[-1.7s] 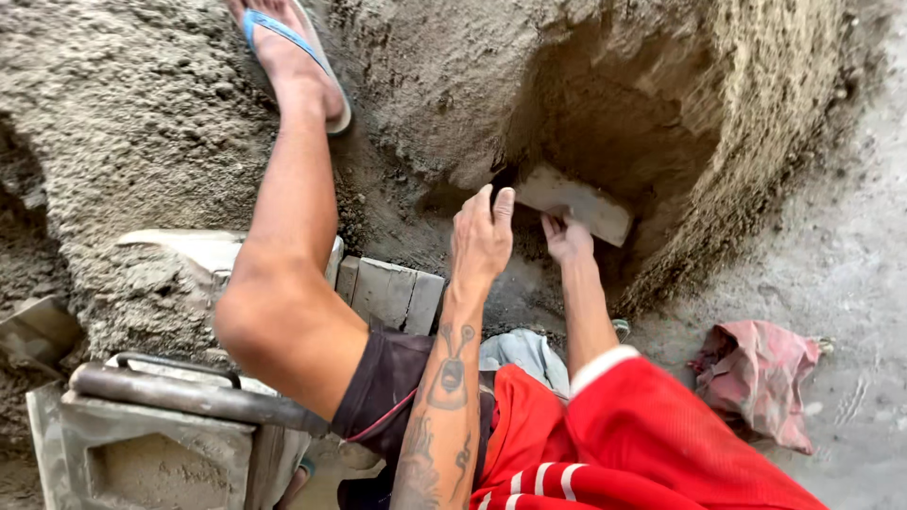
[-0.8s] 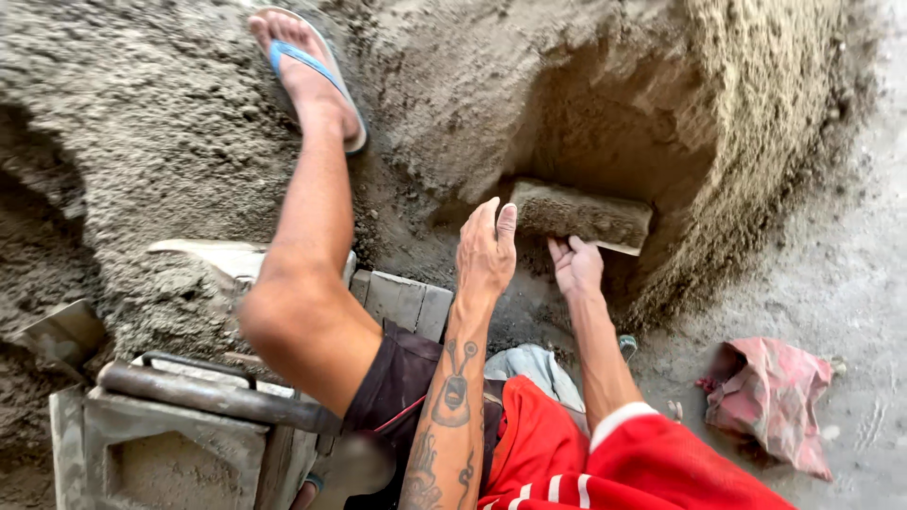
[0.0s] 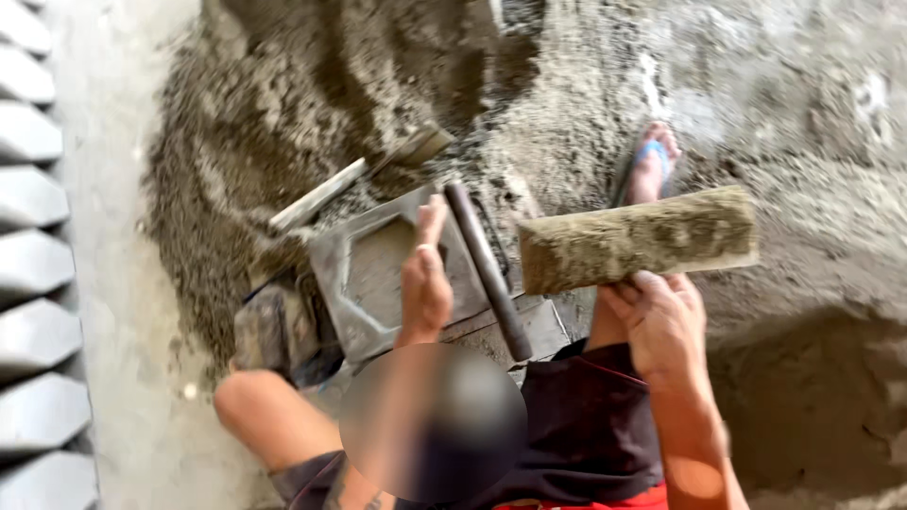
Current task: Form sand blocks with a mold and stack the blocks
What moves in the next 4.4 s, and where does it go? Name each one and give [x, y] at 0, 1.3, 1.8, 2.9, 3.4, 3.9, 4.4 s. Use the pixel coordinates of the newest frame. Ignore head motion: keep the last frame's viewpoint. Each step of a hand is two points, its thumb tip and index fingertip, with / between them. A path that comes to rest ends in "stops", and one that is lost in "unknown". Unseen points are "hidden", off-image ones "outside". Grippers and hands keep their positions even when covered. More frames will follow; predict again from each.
flat rectangular metal scraper: [638, 238] [396, 209] [396, 207] [411, 207] [406, 206] [378, 280] [479, 242]
left hand: [426, 250]/[446, 206] [402, 290]/[394, 278] [411, 278]/[405, 272] [391, 261]/[384, 268] [356, 255]/[366, 264] [285, 267]/[277, 257] [320, 255]/[320, 245]
right hand: [636, 268]/[639, 267] [422, 237]/[431, 240] [421, 237]/[429, 240] [429, 229]/[440, 237] [427, 231]/[438, 237] [385, 290]/[413, 292] [472, 249]/[496, 272]

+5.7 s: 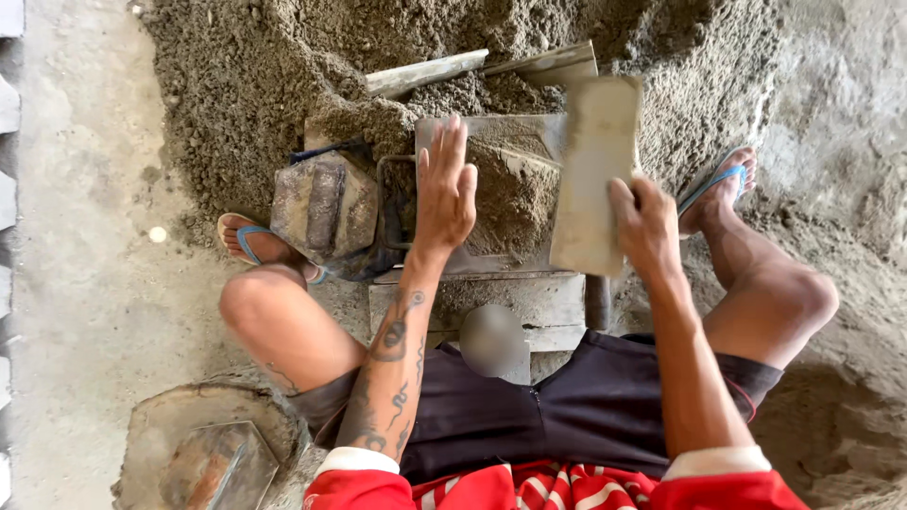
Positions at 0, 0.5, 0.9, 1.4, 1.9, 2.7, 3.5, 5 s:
flat rectangular metal scraper: [595, 174] [541, 183] [468, 202] [855, 328] [739, 430] hidden [772, 438] [772, 438]
left hand: [471, 169]/[467, 124] [476, 171]/[461, 131] [458, 157]/[448, 118] outside [778, 363]/[743, 354] [884, 440]/[874, 419] [462, 207]/[434, 181] [350, 217]/[311, 204]
right hand: [606, 190]/[615, 210] [547, 189]/[551, 216] [478, 199]/[480, 229] [823, 350]/[806, 384] [768, 439]/[750, 444] [784, 431]/[756, 410] [650, 210]/[666, 186] [337, 194]/[314, 184]

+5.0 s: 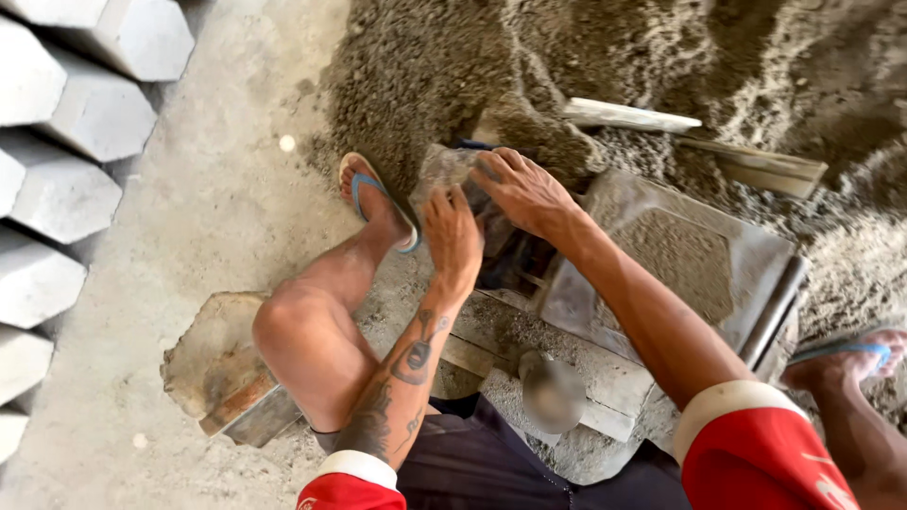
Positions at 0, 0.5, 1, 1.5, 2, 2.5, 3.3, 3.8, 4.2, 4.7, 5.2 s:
hexagonal press lid with handle: [461, 191] [456, 183] [648, 241] [673, 281] [661, 280] [660, 276] [651, 279] stops
dark metal rod: [769, 319] [769, 319] [769, 319] [769, 319] [769, 319] [769, 319] [742, 355] [813, 338] [686, 328] [708, 365] [706, 357]
left hand: [485, 218]/[458, 190] [470, 219]/[453, 180] [633, 271]/[668, 229] [657, 290]/[701, 286] [655, 285]/[687, 278] [645, 286]/[675, 267] [613, 302]/[649, 228] [604, 297]/[649, 226] [605, 301]/[649, 226] [598, 306]/[643, 229] [605, 301]/[653, 226]
right hand: [490, 193]/[476, 176] [489, 196]/[473, 175] [651, 279]/[676, 232] [676, 320]/[707, 284] [665, 314]/[695, 276] [677, 310]/[709, 278] [708, 383]/[664, 419] [831, 337]/[752, 375] [691, 335]/[649, 377] [709, 360]/[662, 411] [722, 340]/[662, 377]

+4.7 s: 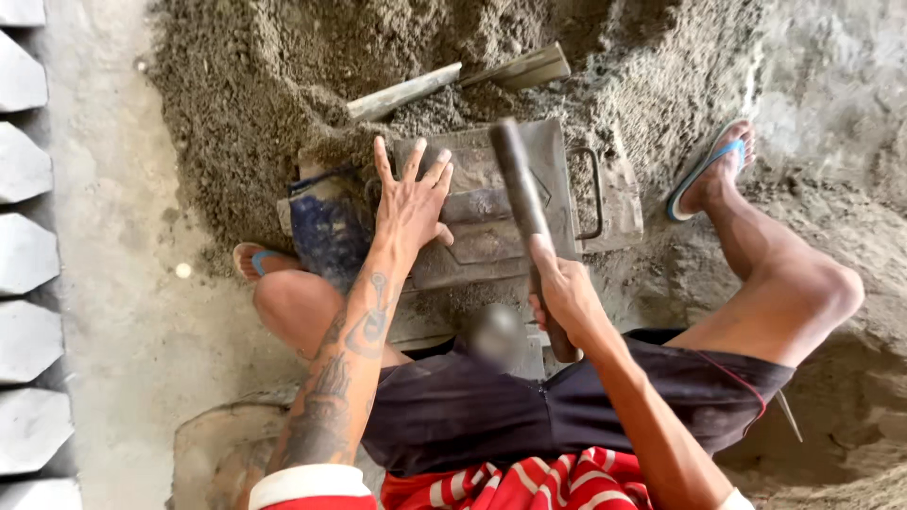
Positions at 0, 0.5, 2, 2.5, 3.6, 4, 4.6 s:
square metal mold with handles: [489, 203] [489, 203] [489, 203] [489, 203] [489, 203] [489, 203] [500, 286]
hexagonal press lid with handle: [485, 204] [485, 204] [485, 204] [485, 204] [485, 204] [485, 204] [500, 289]
dark metal rod: [534, 238] [528, 232] [515, 241] [517, 235] [632, 190] [643, 181] [643, 181]
left hand: [457, 244]/[450, 165] [458, 237]/[454, 159] [451, 240]/[449, 153] [455, 235]/[451, 147] [465, 235]/[461, 139] [399, 176]/[388, 170] [380, 272]/[396, 287]
right hand: [532, 234]/[528, 293] [527, 214]/[513, 268] [517, 234]/[510, 283] [516, 236]/[509, 291] [624, 221]/[636, 246] [594, 151]/[595, 142] [587, 225]/[583, 241]

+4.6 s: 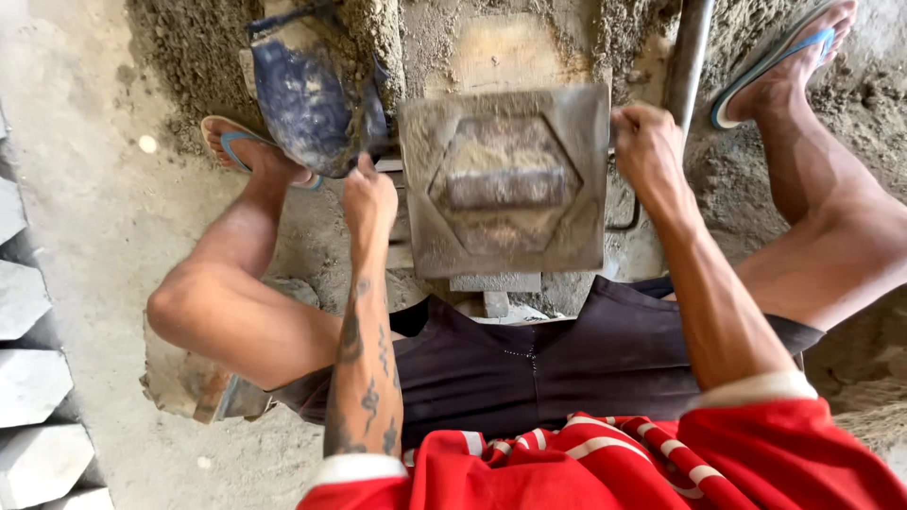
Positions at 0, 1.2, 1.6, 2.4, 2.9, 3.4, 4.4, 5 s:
flat rectangular metal scraper: [798, 343] [798, 343] [798, 343] [798, 343] [856, 330] [718, 11] [512, 36] [411, 144]
square metal mold with handles: [505, 181] [495, 228] [488, 216] stops
hexagonal press lid with handle: [505, 184] [507, 262] stops
folded dark blue cloth: [312, 92] [312, 92] [312, 92] [312, 92] [312, 92] [312, 92] [298, 84] [171, 47]
left hand: [362, 154]/[382, 178] [410, 202]/[409, 221] [654, 95]/[644, 62] [843, 345]/[822, 349] [876, 305]/[827, 290] [648, 78]/[633, 65] [283, 88]/[273, 100] [174, 60]/[157, 62]
right hand: [619, 116]/[611, 136] [569, 200]/[574, 212] [728, 91]/[674, 82] [839, 354]/[849, 362] [830, 362]/[809, 355] [717, 53]/[709, 51] [536, 88]/[541, 101] [447, 116]/[448, 126]

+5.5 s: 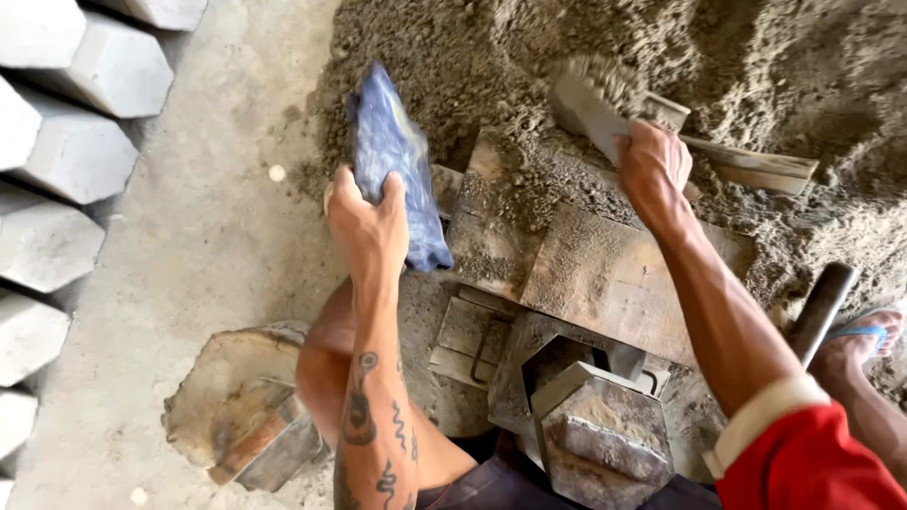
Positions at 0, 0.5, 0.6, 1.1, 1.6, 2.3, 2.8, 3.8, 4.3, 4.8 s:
flat rectangular metal scraper: [595, 116] [475, 151] [499, 107] [453, 184] [451, 182] [564, 190] [635, 175] [659, 180] [671, 202] [698, 240]
folded dark blue cloth: [397, 167] [335, 169] [346, 161] [290, 153] [318, 162] [435, 156] [489, 231] stops
left hand: [398, 180]/[372, 175] [337, 171]/[320, 172] [348, 172]/[335, 175] [289, 172]/[270, 172] [307, 171]/[294, 173] [438, 168]/[423, 164] [466, 234]/[424, 207] [527, 251]/[495, 199] [527, 250]/[496, 199] [525, 240]/[491, 193]
right hand: [615, 152]/[617, 159] [518, 185]/[520, 193] [537, 138]/[533, 146] [495, 192]/[493, 189] [500, 211]/[497, 219] [610, 207]/[609, 212] [690, 204]/[681, 206] [721, 206]/[712, 205] [751, 224]/[733, 223] [767, 276]/[759, 294]

